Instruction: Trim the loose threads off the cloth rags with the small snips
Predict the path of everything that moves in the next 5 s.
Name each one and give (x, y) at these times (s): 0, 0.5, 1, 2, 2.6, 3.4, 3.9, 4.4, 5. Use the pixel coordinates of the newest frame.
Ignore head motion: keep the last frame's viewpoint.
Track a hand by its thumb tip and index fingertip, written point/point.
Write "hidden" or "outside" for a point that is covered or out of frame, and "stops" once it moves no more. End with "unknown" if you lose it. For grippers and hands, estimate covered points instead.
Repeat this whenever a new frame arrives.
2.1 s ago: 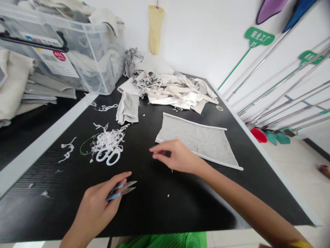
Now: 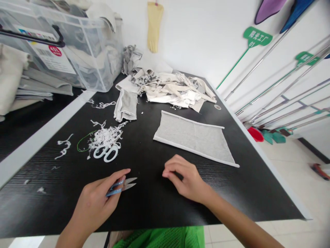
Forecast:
small blue thread snips: (122, 186) (120, 187) (145, 161) (176, 129) (182, 144) (184, 146) stops
grey rectangular cloth rag: (195, 138) (195, 138) (195, 138) (193, 136) (192, 129) stops
right hand: (164, 173)/(161, 178) (115, 131)/(100, 127) (187, 148)/(183, 141) (179, 116)/(178, 117) (145, 102)/(145, 105) (167, 129)/(166, 128) (169, 128)/(168, 126) (172, 123)/(172, 125) (169, 126)/(169, 128)

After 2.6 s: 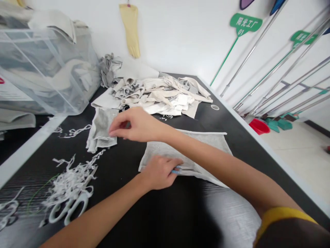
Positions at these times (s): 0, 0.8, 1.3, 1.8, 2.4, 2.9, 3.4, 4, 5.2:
left hand: (175, 169)/(182, 163) (177, 171)/(180, 169) (177, 172)/(180, 169) (177, 172)/(180, 170) (178, 173)/(180, 169) (178, 173)/(181, 169) (179, 174)/(181, 169) (177, 173)/(181, 170) (178, 175)/(185, 167)
right hand: (110, 132)/(111, 136) (156, 152)/(155, 150) (158, 150)/(157, 147) (160, 142)/(162, 145) (158, 147)/(158, 149) (149, 130)/(151, 132) (110, 132)/(94, 135) (176, 152)/(176, 148) (93, 154)/(75, 166)

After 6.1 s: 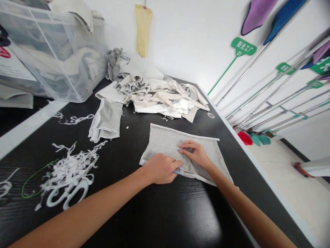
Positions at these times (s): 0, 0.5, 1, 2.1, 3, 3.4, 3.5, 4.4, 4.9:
small blue thread snips: (178, 171) (178, 171) (178, 172) (178, 172) (179, 172) (178, 172) (178, 172) (176, 173) (173, 174)
left hand: (175, 170)/(178, 168) (176, 170)/(177, 169) (176, 170)/(183, 163) (176, 170)/(179, 169) (176, 171)/(179, 168) (176, 172)/(183, 166) (176, 172)/(183, 167) (174, 169)/(180, 169) (170, 171)/(179, 171)
right hand: (179, 151)/(178, 148) (184, 139)/(184, 141) (82, 154)/(88, 151) (187, 164)/(186, 164) (189, 145)/(189, 149) (79, 149)/(70, 157) (78, 153)/(50, 172) (231, 149)/(229, 145) (229, 150)/(226, 147)

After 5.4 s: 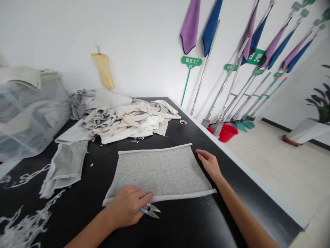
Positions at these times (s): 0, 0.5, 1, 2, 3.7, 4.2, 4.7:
small blue thread snips: (150, 209) (150, 214) (134, 216) hidden hidden hidden outside
long off-white cloth rag: hidden hidden hidden hidden (110, 88) (143, 48) (153, 145)
left hand: (146, 201)/(154, 196) (143, 210)/(150, 211) (124, 219)/(138, 201) unknown
right hand: (198, 154)/(196, 151) (194, 157)/(192, 150) (189, 161)/(188, 148) unknown

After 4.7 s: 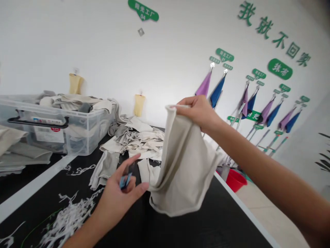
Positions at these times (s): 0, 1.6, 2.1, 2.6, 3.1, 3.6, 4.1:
small blue thread snips: (126, 179) (181, 182) outside outside outside stops
long off-white cloth rag: (183, 165) outside outside stops
left hand: (148, 183)/(140, 156) (190, 188)/(184, 187) outside outside outside outside outside
right hand: (169, 108)/(177, 110) (215, 176)/(216, 179) (199, 203)/(199, 183) (132, 230)/(130, 222) (132, 224)/(131, 230) (101, 224)/(99, 230) (127, 201)/(125, 196)

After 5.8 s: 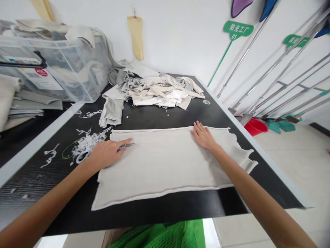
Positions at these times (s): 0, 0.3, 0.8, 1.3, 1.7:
small blue thread snips: (125, 146) (121, 146) (150, 160) (185, 178) (220, 195)
long off-white cloth rag: (168, 162) (163, 160) (163, 160) (168, 154) (165, 155)
right hand: (192, 131)/(194, 124) (207, 136)/(207, 128) (237, 153)/(232, 144) (256, 177)/(255, 167) (258, 176)/(254, 172)

